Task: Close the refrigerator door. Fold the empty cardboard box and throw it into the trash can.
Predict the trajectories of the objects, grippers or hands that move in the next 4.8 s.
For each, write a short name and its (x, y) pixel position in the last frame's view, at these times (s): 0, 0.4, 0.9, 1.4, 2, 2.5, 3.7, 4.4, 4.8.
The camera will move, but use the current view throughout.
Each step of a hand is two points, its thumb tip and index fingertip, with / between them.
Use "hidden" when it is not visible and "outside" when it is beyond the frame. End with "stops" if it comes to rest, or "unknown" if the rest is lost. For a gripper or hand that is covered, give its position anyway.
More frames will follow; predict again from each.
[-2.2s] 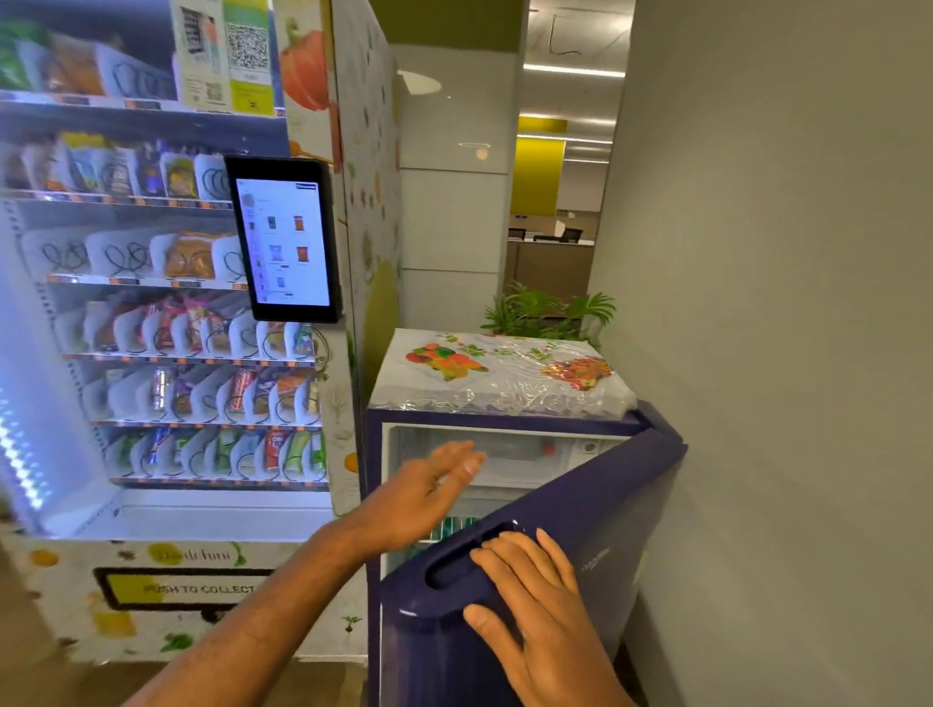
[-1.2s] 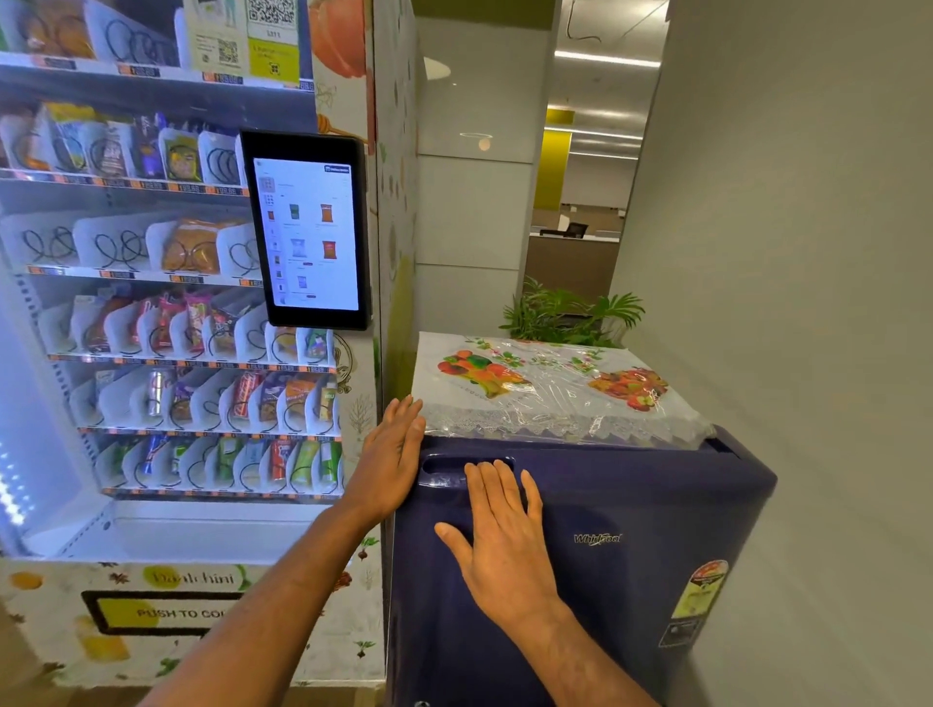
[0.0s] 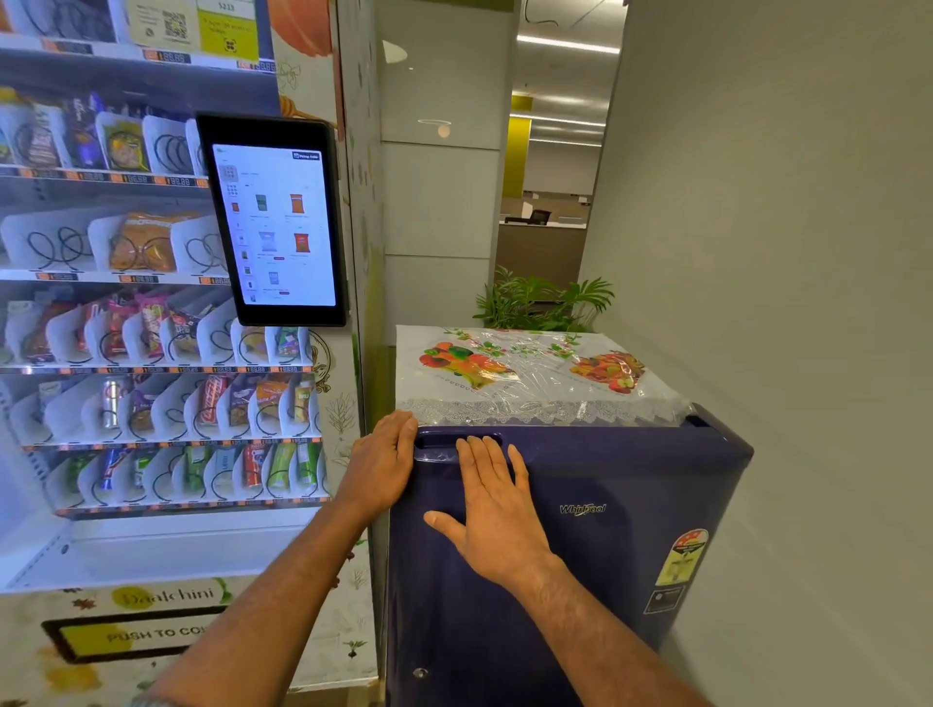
dark blue refrigerator door: (561, 583) (558, 623) stops
left hand: (409, 422)/(420, 436) (414, 457)/(403, 416) (411, 652)/(377, 539) unknown
right hand: (428, 508)/(465, 444) (448, 516)/(484, 452) outside/(534, 588) unknown

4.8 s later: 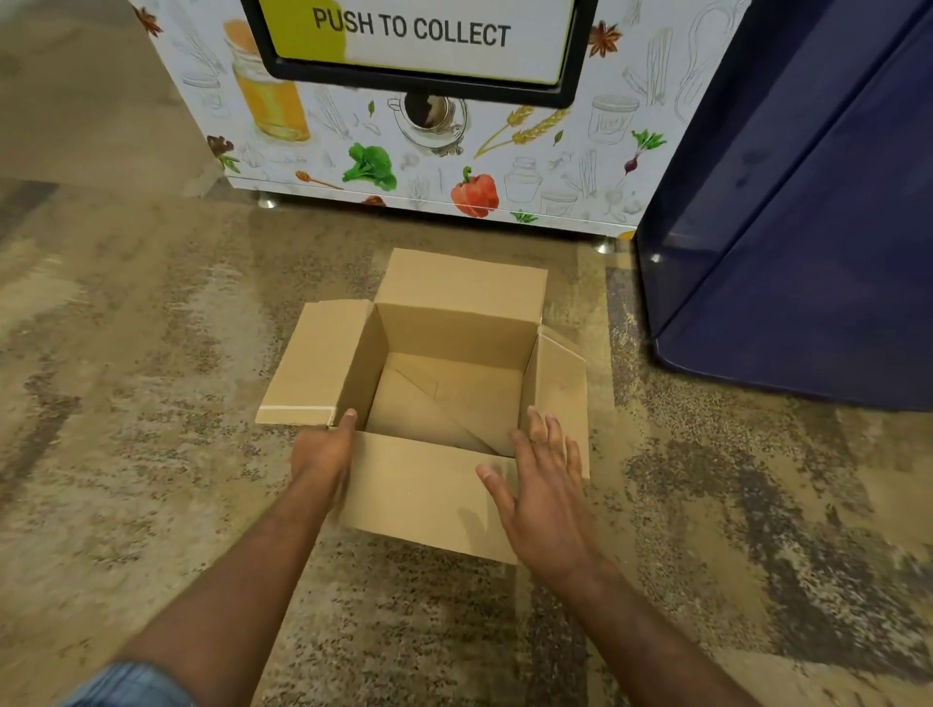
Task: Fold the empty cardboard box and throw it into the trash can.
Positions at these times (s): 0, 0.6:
left hand: (352, 411)/(346, 437) (323, 437)/(328, 453)
right hand: (486, 462)/(512, 421) (499, 488)/(527, 444)

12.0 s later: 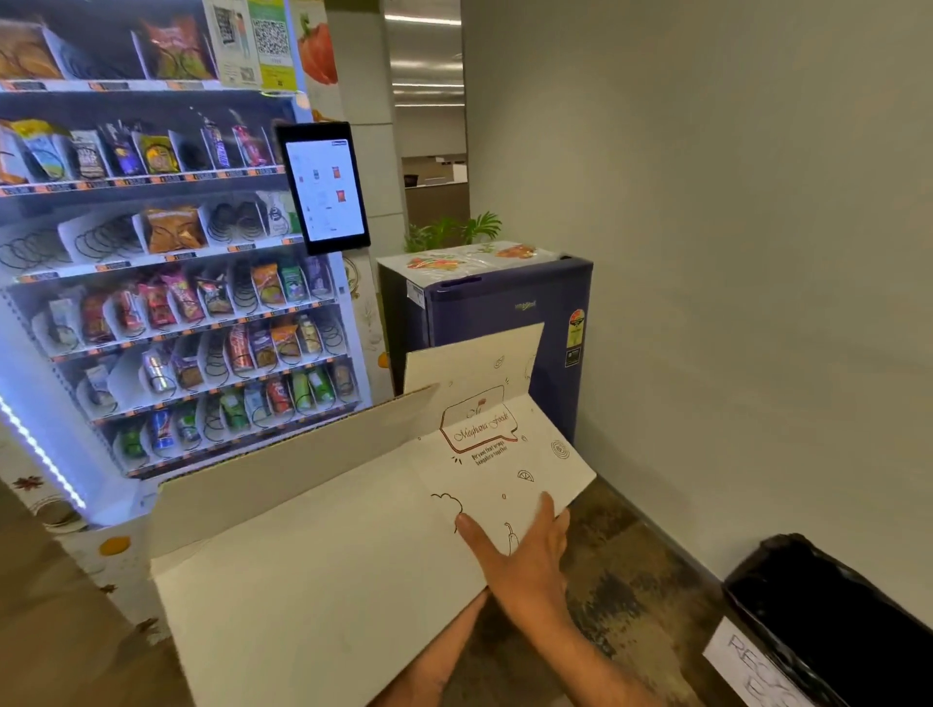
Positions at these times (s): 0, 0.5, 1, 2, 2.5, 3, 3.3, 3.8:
white printed cardboard box: (372, 518) (495, 539) (710, 529) (889, 461) (886, 426) (911, 510) (878, 563) (837, 607)
right hand: (455, 518)/(541, 484) (624, 530)/(682, 498) (851, 509)/(909, 484) outside outside outside outside (894, 659)/(903, 652)

